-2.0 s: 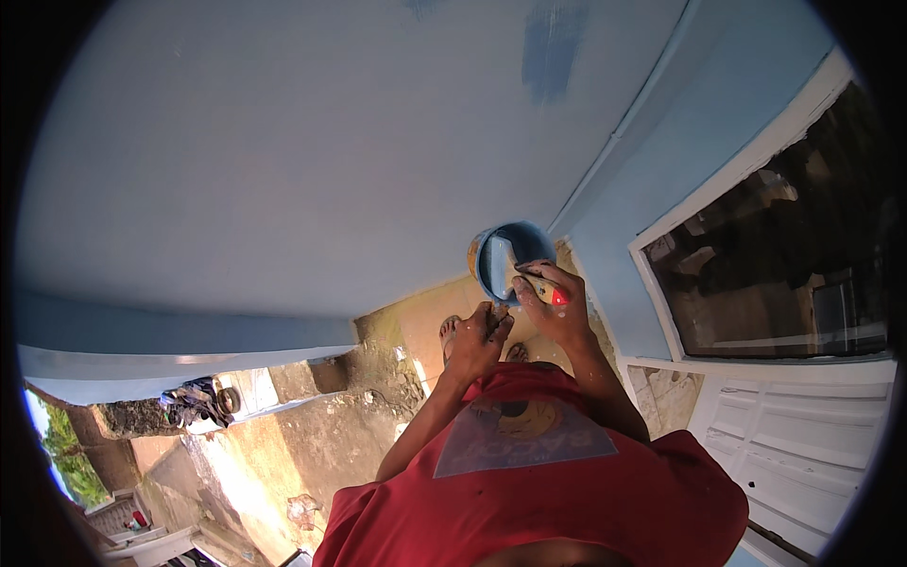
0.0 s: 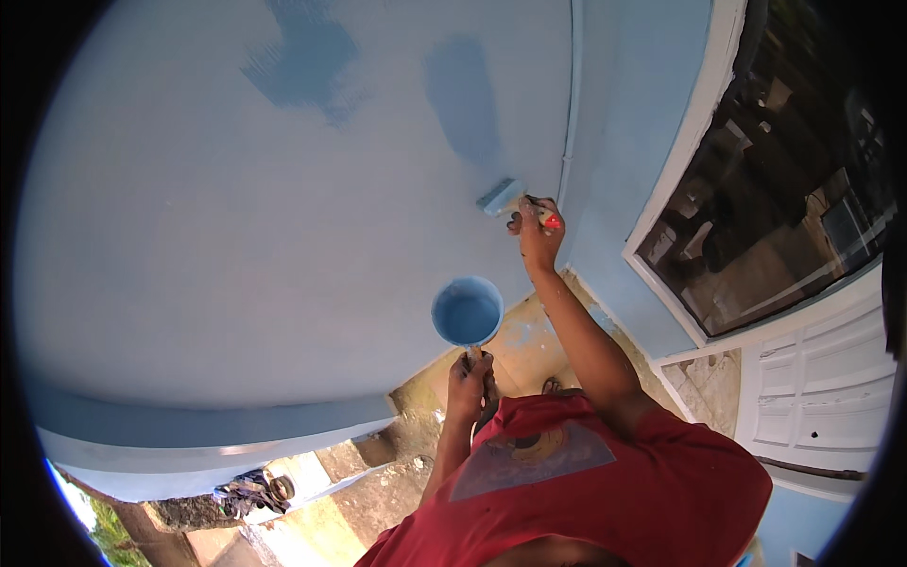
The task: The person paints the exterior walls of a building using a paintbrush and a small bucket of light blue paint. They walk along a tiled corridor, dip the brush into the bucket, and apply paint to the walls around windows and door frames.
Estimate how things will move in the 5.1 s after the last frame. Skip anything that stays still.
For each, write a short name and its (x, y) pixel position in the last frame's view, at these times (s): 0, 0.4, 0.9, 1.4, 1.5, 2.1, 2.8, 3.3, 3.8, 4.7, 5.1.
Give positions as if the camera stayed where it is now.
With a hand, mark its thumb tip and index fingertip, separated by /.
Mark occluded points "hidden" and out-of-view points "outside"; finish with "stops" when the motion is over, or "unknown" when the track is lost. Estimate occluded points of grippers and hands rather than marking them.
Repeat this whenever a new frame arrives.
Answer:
wide paintbrush with red-tipped wooden handle: (516, 204) (513, 170) (488, 49) (542, 110) (553, 148) (247, 188) (105, 137) (430, 274) (469, 342) (552, 380) (595, 382)
small handled bucket of blue paint: (468, 312) (470, 316) (457, 321) (447, 343) (445, 345) (424, 344) (382, 360) (401, 354) (419, 348) (498, 347) (567, 351)
left hand: (489, 356)/(487, 361) (492, 360)/(491, 364) (485, 364)/(482, 368) (478, 379)/(477, 386) (476, 379)/(475, 386) (443, 388)/(443, 393) (401, 401)/(400, 407) (412, 401)/(418, 387) (419, 402)/(426, 390) (475, 397)/(476, 395) (538, 371)/(535, 371)
right hand: (524, 193)/(524, 197) (537, 180)/(533, 177) (502, 37)/(501, 46) (566, 115)/(565, 116) (574, 149)/(576, 148) (259, 208)/(275, 188) (106, 143)/(124, 141) (439, 274)/(443, 273) (476, 345)/(481, 336) (553, 388)/(578, 381) (604, 391)/(604, 388)

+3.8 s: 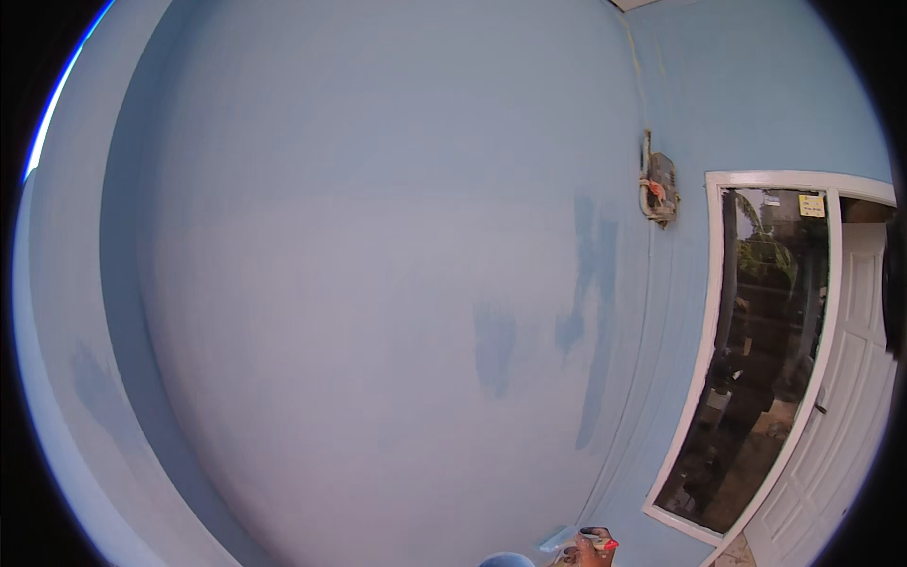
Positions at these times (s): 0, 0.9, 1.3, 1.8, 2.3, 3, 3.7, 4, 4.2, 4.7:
wide paintbrush with red-tipped wooden handle: (570, 540) outside (664, 549) (721, 532) outside hidden hidden hidden hidden hidden
small handled bucket of blue paint: (506, 561) (570, 563) (631, 549) (678, 531) (687, 564) outside hidden hidden hidden hidden
left hand: outside outside (612, 565)/outside (670, 552)/(660, 561) outside outside unknown
right hand: (578, 539)/(579, 535) outside/(645, 563) (673, 549)/(671, 552) (727, 529)/(724, 534) outside unknown

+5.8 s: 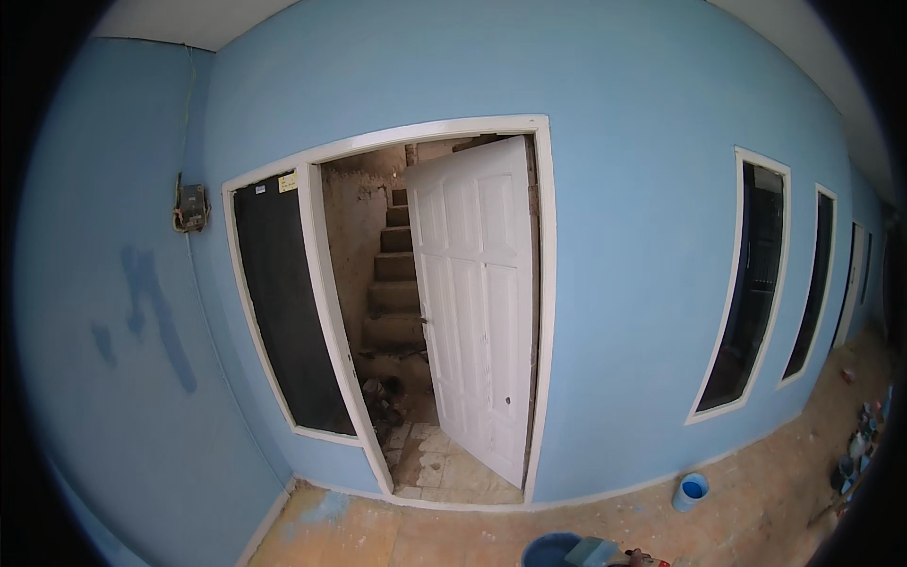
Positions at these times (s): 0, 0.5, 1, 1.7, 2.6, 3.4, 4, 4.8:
wide paintbrush with red-tipped wooden handle: (614, 557) (597, 553) (606, 552) (605, 552) (592, 557) (574, 558) (585, 546) (540, 428)
small handled bucket of blue paint: (554, 554) (540, 554) (549, 554) (543, 546) (574, 558) (575, 563) (565, 553) (468, 491)
left hand: outside outside outside outside outside outside outside (460, 523)/(457, 528)
right hand: (635, 555)/(626, 557) (624, 547)/(615, 550) (631, 547)/(619, 550) (627, 550)/(623, 551) (579, 560)/(595, 556) (564, 561)/(581, 553) (582, 547)/(591, 545) (555, 443)/(544, 433)

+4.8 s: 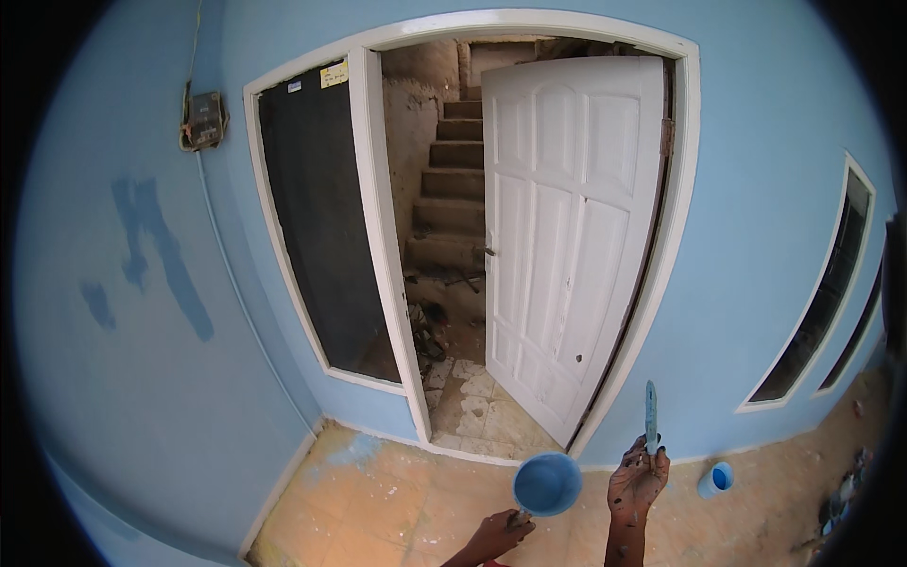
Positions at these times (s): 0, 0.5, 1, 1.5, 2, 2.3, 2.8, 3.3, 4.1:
wide paintbrush with red-tipped wooden handle: (652, 428) (727, 207) outside outside outside outside hidden hidden hidden
small handled bucket of blue paint: (547, 485) (516, 438) (476, 372) (432, 357) (426, 353) (431, 357) (441, 360) (431, 358) (407, 354)
left hand: (536, 525)/(527, 525) (499, 479)/(493, 485) (478, 400)/(473, 406) (434, 383)/(432, 388) (424, 380)/(423, 380) (427, 383)/(425, 390) (436, 386)/(437, 395) (432, 383)/(433, 391) (408, 383)/(405, 379)
right hand: (665, 448)/(658, 436) (714, 237)/(717, 218) outside outside outside outside outside outside outside

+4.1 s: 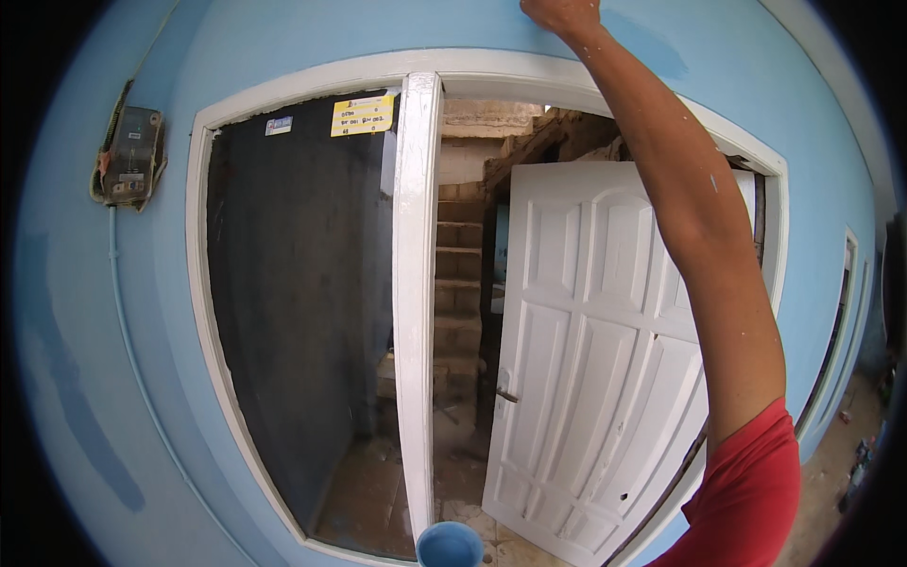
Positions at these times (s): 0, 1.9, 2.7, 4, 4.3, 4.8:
wide paintbrush with red-tipped wooden handle: hidden (727, 476) outside outside outside outside
small handled bucket of blue paint: (449, 547) (512, 558) outside outside outside outside
right hand: outside (737, 478)/(731, 476) outside outside outside outside

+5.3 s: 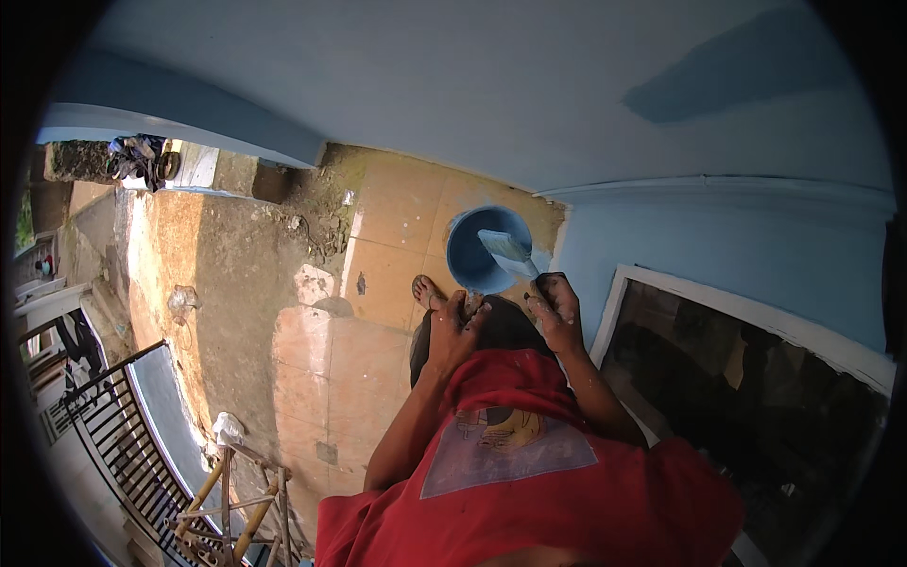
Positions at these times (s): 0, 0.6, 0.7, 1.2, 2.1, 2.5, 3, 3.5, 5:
wide paintbrush with red-tipped wooden handle: (524, 269) (513, 224) (511, 214) (507, 203) (508, 186) (507, 191) (509, 186) (527, 178) (530, 174)
small handled bucket of blue paint: (489, 249) (484, 221) (479, 217) (469, 211) (468, 227) stops
left hand: (485, 306)/(470, 300) (477, 253)/(469, 252) (469, 246)/(462, 247) (460, 233)/(454, 235) (460, 249)/(455, 251) (459, 250)/(453, 252) stops
right hand: (533, 301)/(532, 283) (509, 237)/(513, 230) (506, 228)/(511, 223) (506, 212)/(508, 209) (509, 193)/(509, 191) (506, 197)/(507, 196) (508, 192)/(510, 191) (520, 187)/(524, 184) (525, 185)/(529, 182)

